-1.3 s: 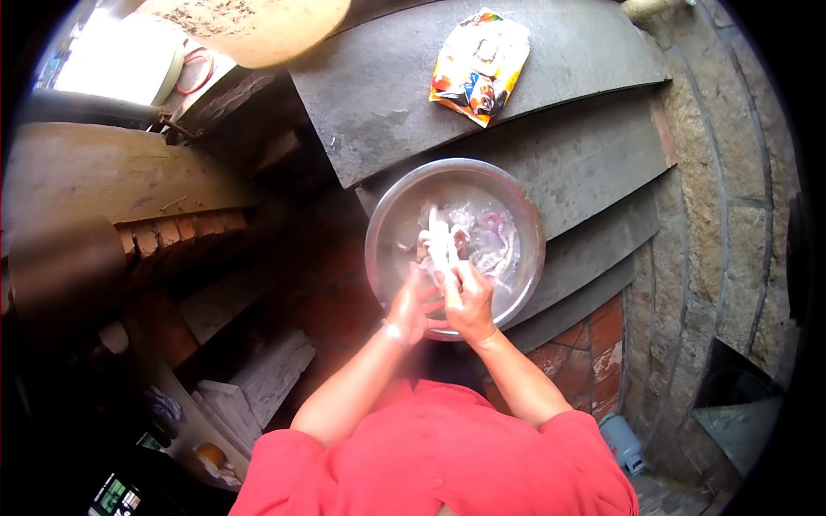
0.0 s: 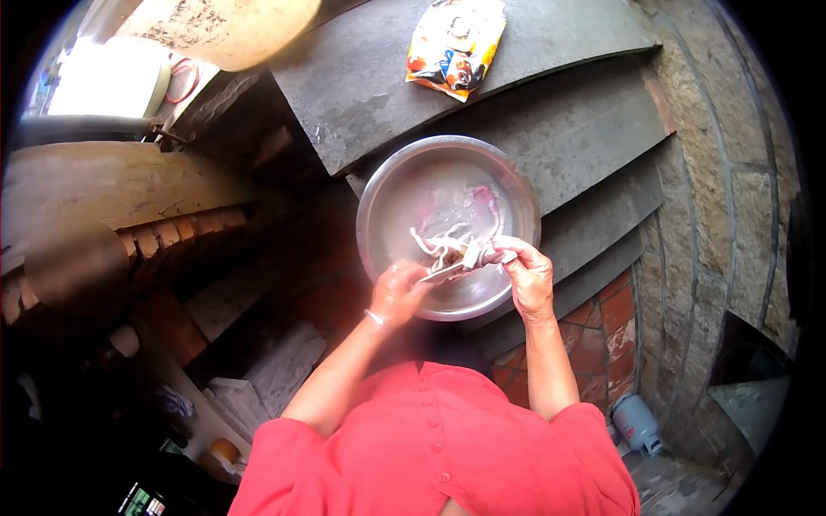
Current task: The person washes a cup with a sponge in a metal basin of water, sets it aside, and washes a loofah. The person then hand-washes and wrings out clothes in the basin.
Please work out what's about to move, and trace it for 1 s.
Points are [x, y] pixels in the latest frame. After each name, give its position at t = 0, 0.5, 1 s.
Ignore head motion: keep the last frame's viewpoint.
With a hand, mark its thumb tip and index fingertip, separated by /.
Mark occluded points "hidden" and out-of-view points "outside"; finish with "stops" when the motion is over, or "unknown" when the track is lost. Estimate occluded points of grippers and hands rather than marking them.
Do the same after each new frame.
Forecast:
wet white and pink garment: [462, 255] [471, 263] [447, 224]
left hand: [426, 284]/[424, 276] [395, 280]/[405, 266] [417, 258]/[415, 255]
right hand: [496, 257]/[490, 245] [610, 312]/[593, 299] [456, 259]/[458, 240]

